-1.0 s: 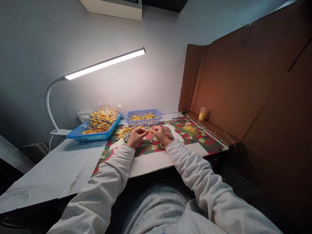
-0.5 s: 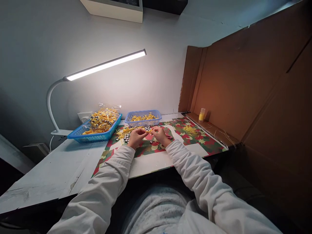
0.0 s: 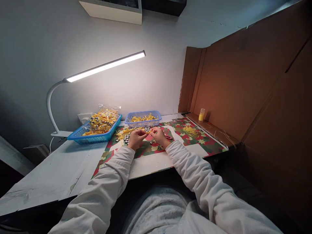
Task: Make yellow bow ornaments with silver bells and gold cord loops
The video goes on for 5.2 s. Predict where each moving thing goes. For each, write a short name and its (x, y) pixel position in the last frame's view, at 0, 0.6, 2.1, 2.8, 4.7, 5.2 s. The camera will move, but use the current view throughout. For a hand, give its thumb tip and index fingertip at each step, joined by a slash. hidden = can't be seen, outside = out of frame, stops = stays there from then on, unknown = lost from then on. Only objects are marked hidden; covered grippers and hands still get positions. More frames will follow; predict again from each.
right hand: (147, 130)/(148, 128) (147, 131)/(149, 132) (180, 84)/(181, 90) (150, 135)/(150, 134) unknown

